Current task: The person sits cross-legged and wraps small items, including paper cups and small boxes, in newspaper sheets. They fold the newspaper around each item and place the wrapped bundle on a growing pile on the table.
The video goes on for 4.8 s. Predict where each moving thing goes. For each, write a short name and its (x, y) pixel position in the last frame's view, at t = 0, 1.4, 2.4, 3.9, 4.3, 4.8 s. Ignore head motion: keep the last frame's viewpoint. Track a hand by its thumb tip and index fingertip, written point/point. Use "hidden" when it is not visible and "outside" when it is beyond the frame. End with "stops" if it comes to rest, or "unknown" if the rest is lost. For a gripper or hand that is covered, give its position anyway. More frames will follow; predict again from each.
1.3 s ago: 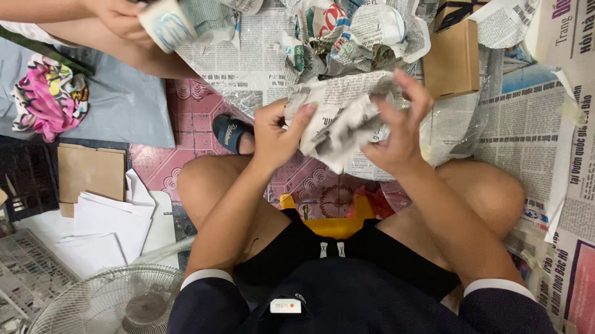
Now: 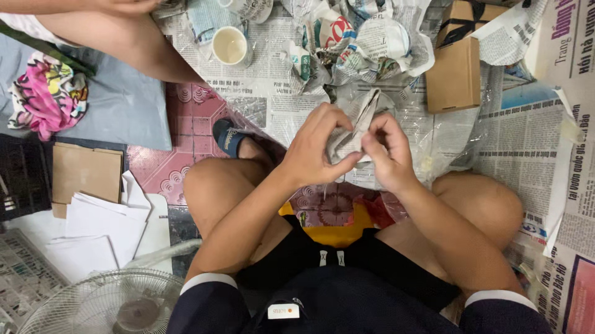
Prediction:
newspaper sheet with black-and-white photos: (355, 132) (321, 119) (330, 136) (325, 126) (349, 145) (349, 151)
left hand: (357, 151)/(344, 130) (274, 114)/(277, 118) (272, 138)/(263, 127) (293, 116)/(296, 95) (315, 158)/(322, 142) (332, 175)/(331, 151)
right hand: (364, 137)/(370, 137) (336, 124)/(376, 89) (403, 123)/(408, 101) (345, 132)/(341, 124) (399, 98)/(405, 96) (365, 116)/(368, 117)

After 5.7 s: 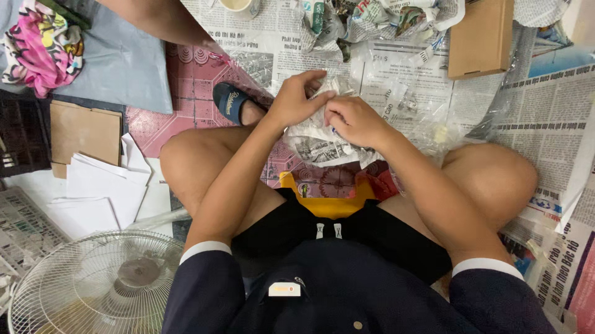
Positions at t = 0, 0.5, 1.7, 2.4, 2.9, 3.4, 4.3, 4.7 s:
newspaper sheet with black-and-white photos: (324, 130) (335, 112) (343, 100) (342, 82) (343, 72) (332, 72) (404, 35) outside
left hand: (331, 95)/(324, 71) (322, 92)/(320, 77) (331, 95)/(343, 81) (323, 81)/(319, 52) (325, 79)/(320, 48) (325, 72)/(322, 58) (360, 102)/(368, 81) (377, 134)/(395, 113)
right hand: (331, 116)/(333, 120) (345, 112)/(361, 70) (352, 101)/(356, 79) (368, 100)/(371, 89) (369, 86)/(374, 76) (341, 142)/(340, 89) (416, 73)/(419, 44) outside

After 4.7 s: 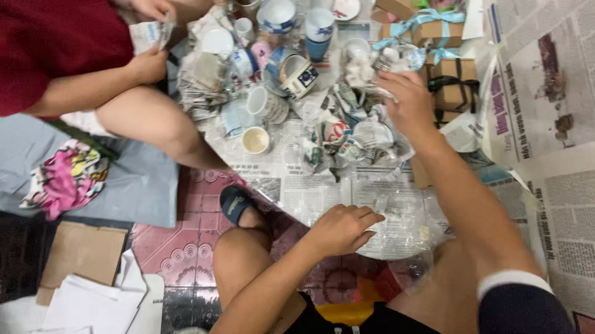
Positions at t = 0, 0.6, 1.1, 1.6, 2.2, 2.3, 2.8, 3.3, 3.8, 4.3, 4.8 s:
newspaper sheet with black-and-white photos: (364, 70) (369, 83) stops
stack of folded newspaper pieces: (202, 85) (202, 85) (202, 85) (202, 85) (202, 85) (202, 85) (202, 85) (199, 96) (199, 135) (324, 256) (460, 208)
left hand: (371, 236)/(381, 219) (365, 232)/(376, 219) (356, 222)/(362, 212) (339, 219)/(338, 216) (285, 211)/(295, 212) (256, 189)/(265, 187) (188, 106)/(204, 74) (194, 107)/(205, 80) (181, 161)/(188, 138) (289, 261)/(327, 242) (399, 220)/(401, 179)
right hand: (385, 99)/(375, 80) (410, 100)/(414, 86) (450, 127)/(449, 116) (375, 171)/(372, 160) (331, 196)/(330, 179) (320, 204)/(319, 180) (310, 211)/(313, 174) (317, 206)/(322, 169) (312, 217)/(313, 180) (334, 268)/(345, 224) (455, 215)/(470, 200)

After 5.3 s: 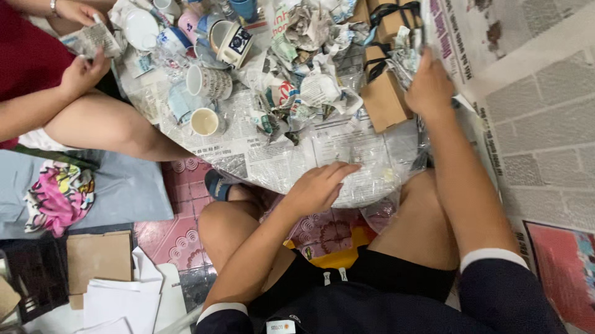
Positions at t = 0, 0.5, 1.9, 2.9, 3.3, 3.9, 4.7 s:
stack of folded newspaper pieces: (406, 63) (411, 84) stops
newspaper sheet with blue headlines: hidden hidden (341, 134) (305, 170) (320, 150) (323, 173) (326, 145)
left hand: (337, 187)/(357, 165) (346, 192)/(369, 180) (329, 177)/(323, 152) (306, 179)/(306, 179) (289, 162)/(290, 170) (326, 200)/(322, 193) (293, 167)/(300, 178)
right hand: (411, 88)/(429, 47) (430, 73)/(438, 48) (359, 125)/(365, 112) (322, 177)/(321, 173) (363, 127)/(360, 125) (327, 173)/(321, 180) (357, 151)/(348, 152)

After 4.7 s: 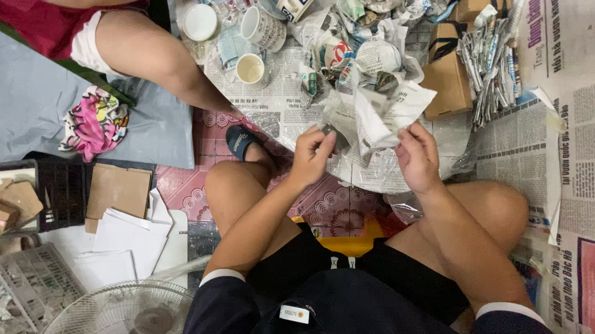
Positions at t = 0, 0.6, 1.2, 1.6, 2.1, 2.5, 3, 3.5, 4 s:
newspaper sheet with blue headlines: (374, 119) (350, 133) (375, 116) (386, 139) (336, 147) stops
small white cup with cream interior: (251, 70) (251, 70) (251, 70) (251, 70) (251, 70) (251, 70) (251, 70) (239, 68) (240, 67)
left hand: (332, 135)/(335, 149) (324, 123)/(337, 147) (319, 128)/(319, 127) (346, 152)/(345, 148) (289, 149)/(286, 148) (292, 144)/(286, 135) (293, 132)/(285, 123) (259, 94)/(250, 75) (252, 82)/(250, 74)
right hand: (406, 132)/(395, 131) (342, 180)/(348, 178) (422, 133)/(414, 137) (452, 94)/(448, 100) (335, 151)/(332, 132) (330, 160)/(326, 135) (326, 164)/(323, 137) (317, 184)/(307, 159) (313, 186)/(300, 158)

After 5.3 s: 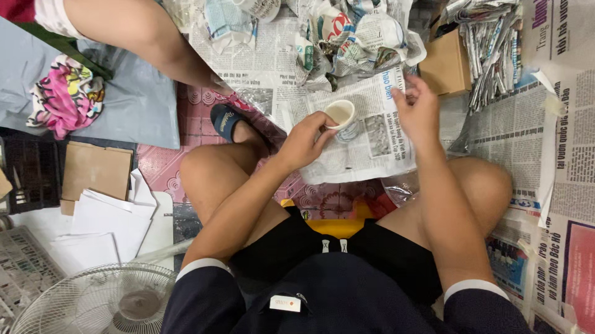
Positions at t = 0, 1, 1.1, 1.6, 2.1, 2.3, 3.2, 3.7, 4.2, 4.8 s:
newspaper sheet with blue headlines: (363, 135) (365, 126) (372, 123) (371, 112) (361, 134) (362, 138) (347, 120) (352, 126) (345, 128) (333, 120)
small white cup with cream interior: (341, 118) (346, 110) (354, 105) (374, 114) hidden hidden (370, 115) (369, 120) hidden hidden
left hand: (335, 133)/(331, 126) (340, 133)/(338, 128) (349, 131)/(347, 124) (359, 139)/(362, 135) (367, 114)/(383, 98) (364, 113)/(374, 107) (321, 173)/(338, 150) (331, 153)/(342, 148) (346, 129)/(340, 124) (318, 103)/(296, 109)
right hand: (393, 91)/(404, 77) (401, 106)/(402, 103) (415, 99)/(417, 96) (403, 108)/(406, 101) (378, 148)/(376, 115) (400, 146)/(412, 132) (370, 161)/(359, 127) (370, 158)/(360, 132) (346, 158)/(353, 134) (344, 150)/(343, 141)

